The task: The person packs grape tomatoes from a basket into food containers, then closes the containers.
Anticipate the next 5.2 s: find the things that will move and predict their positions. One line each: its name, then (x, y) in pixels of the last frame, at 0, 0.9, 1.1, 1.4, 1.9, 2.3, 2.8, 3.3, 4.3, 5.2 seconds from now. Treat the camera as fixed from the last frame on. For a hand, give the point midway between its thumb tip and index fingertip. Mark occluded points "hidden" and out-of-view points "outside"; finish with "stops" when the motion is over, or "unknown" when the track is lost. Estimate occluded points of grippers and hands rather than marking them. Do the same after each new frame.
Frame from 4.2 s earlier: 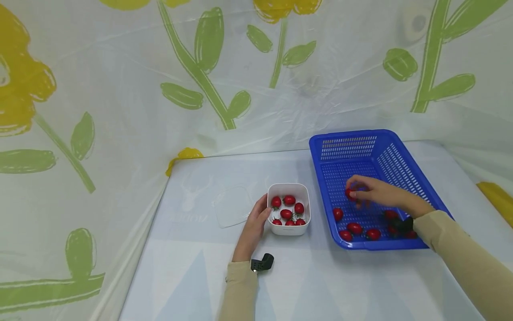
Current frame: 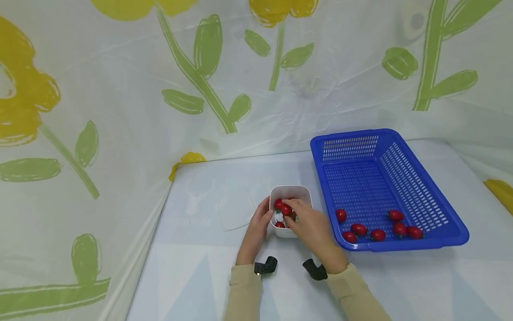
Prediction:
right hand: (283, 211) (282, 216) (283, 218) (290, 218) (307, 215) (314, 214) (327, 210) (337, 207) (337, 212) (336, 216)

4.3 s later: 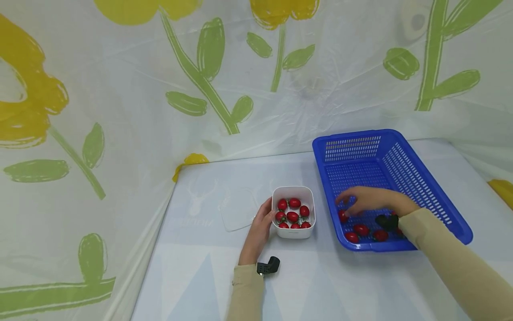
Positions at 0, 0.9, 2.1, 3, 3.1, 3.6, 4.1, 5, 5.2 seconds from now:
red grape tomato: (344, 216) (343, 214) (342, 192) (336, 184) (334, 185) (326, 190) (316, 191) (305, 200) (304, 201)
right hand: (339, 213) (339, 216) (339, 198) (331, 186) (331, 186) (323, 190) (314, 192) (299, 201) (299, 202)

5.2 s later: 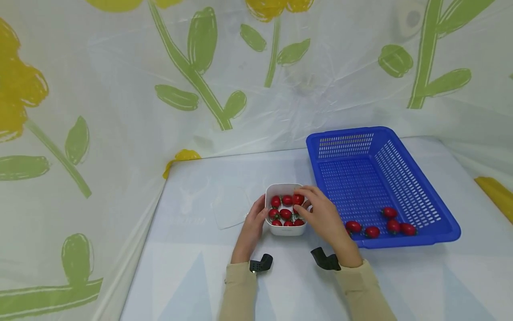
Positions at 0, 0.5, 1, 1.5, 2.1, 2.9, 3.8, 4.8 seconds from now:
red grape tomato: (298, 199) (289, 201) (291, 203) stops
right hand: (293, 201) (292, 201) (291, 205) (295, 212) (311, 222) (337, 218) (348, 227) (345, 231)

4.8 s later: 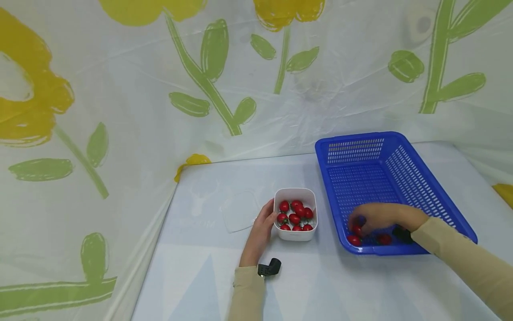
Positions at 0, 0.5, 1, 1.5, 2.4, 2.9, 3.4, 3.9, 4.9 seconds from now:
red grape tomato: (358, 228) (351, 218) (356, 213) (358, 208) (343, 205) (322, 208) (304, 211) (302, 215) (289, 211)
right hand: (355, 236) (347, 223) (351, 218) (352, 214) (337, 206) (318, 209) (301, 213) (298, 218) (296, 221)

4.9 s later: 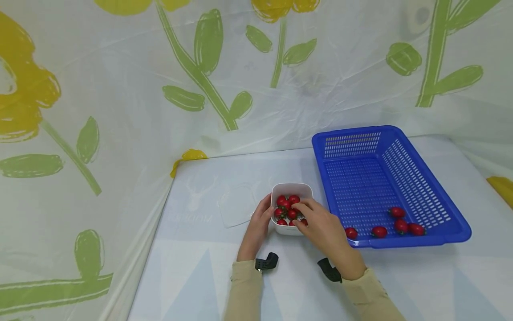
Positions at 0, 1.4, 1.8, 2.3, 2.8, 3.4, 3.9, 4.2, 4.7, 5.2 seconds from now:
red grape tomato: (397, 212) (397, 212) (397, 212) (397, 212) (397, 212) (395, 211) (394, 209) (392, 204) (390, 198) (376, 194)
right hand: (293, 216) (326, 206) (351, 204) (380, 210) (388, 212) (389, 216) (389, 215) (390, 209) (384, 205) (370, 198)

